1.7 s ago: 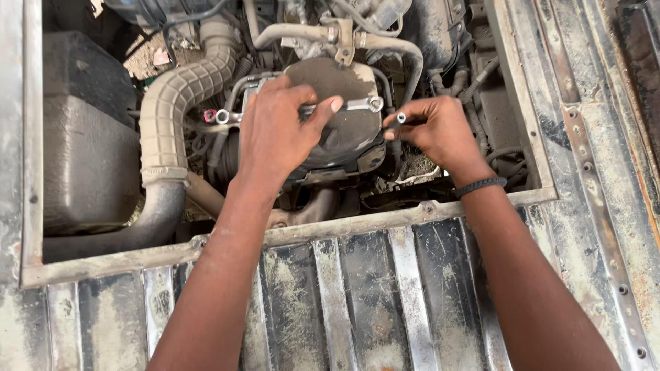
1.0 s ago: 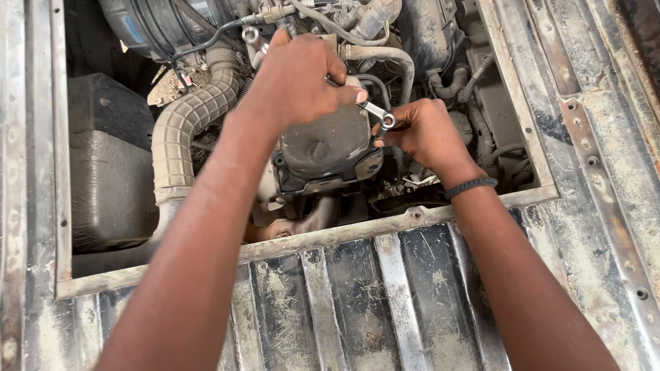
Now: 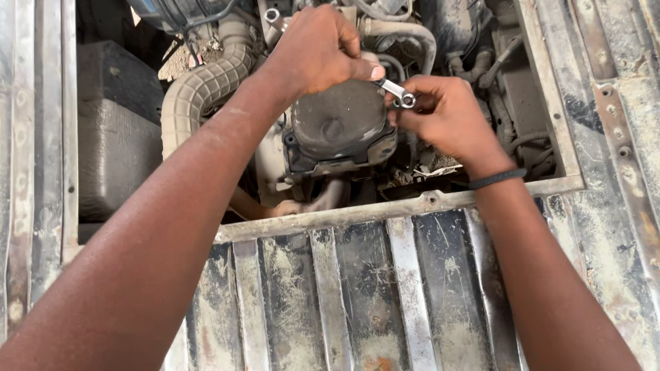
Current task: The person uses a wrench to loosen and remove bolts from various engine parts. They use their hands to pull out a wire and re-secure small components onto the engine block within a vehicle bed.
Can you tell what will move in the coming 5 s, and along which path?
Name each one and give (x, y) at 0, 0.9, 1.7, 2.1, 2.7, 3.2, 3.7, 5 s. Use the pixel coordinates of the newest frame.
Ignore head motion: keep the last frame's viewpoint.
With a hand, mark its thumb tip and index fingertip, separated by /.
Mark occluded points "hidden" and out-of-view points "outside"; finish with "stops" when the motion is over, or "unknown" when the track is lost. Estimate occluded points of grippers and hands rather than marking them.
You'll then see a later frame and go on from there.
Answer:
silver double-ended ring wrench: (340, 59) (334, 59) (340, 57) (325, 100) (319, 100) (328, 94) (326, 102) (348, 154)
dark tubular socket: (401, 106) (397, 106) (402, 108) (402, 109) (398, 102) (409, 94) (400, 97) (397, 99)
left hand: (378, 75)/(346, 68) (370, 76)/(338, 74) (370, 83)/(335, 80) (316, 101)/(279, 105) (325, 108)/(289, 104) (319, 105)/(287, 112) (323, 107)/(283, 127) (352, 168)/(319, 187)
right hand: (398, 120)/(393, 106) (400, 102)/(392, 97) (405, 104)/(391, 90) (406, 100)/(390, 92) (395, 111)/(391, 89) (396, 106)/(393, 88) (390, 103)/(388, 81) (388, 107)/(385, 90)

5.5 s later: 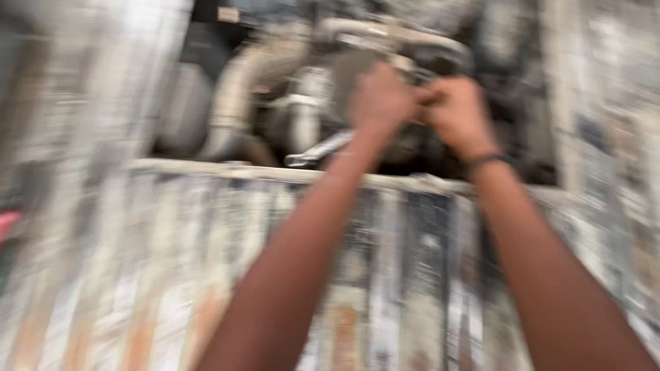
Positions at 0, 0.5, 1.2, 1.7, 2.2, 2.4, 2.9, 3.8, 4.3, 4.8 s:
silver double-ended ring wrench: (354, 133) (391, 41) (352, 101) (373, 150) (411, 40) (382, 48) (397, 44) (399, 42) (366, 149) (421, 35)
left hand: (418, 92)/(396, 93) (420, 103)/(412, 93) (418, 111)/(405, 111) (416, 101)/(406, 111) (412, 107)/(407, 100) (409, 98)/(415, 107) (404, 103)/(397, 107) (407, 104)/(403, 102) (404, 102)/(397, 120) (404, 110)/(406, 98)
right hand: (413, 112)/(416, 103) (421, 123)/(420, 111) (419, 121)/(419, 111) (420, 121)/(418, 107) (411, 125)/(417, 116) (411, 122)/(416, 115) (410, 125)/(415, 115) (410, 127)/(414, 119) (412, 124)/(410, 112) (407, 123)/(409, 113)

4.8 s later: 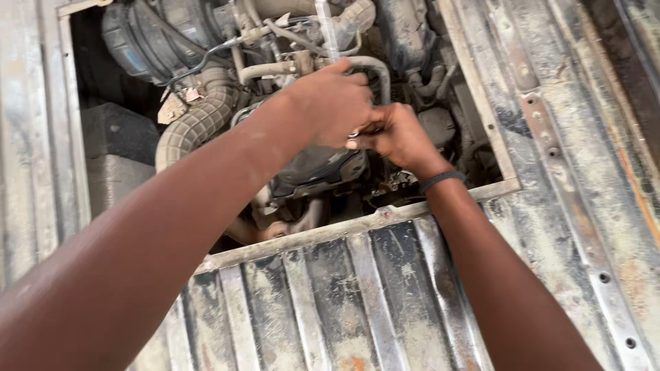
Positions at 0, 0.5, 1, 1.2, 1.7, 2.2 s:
silver double-ended ring wrench: (336, 62) (304, 181) (345, 64) (305, 92) (285, 134) (309, 94)
left hand: (344, 139)/(342, 127) (345, 131)/(341, 142) (341, 137)/(341, 127) (347, 131)/(338, 128) (352, 128)/(338, 134) (341, 129)/(341, 111)

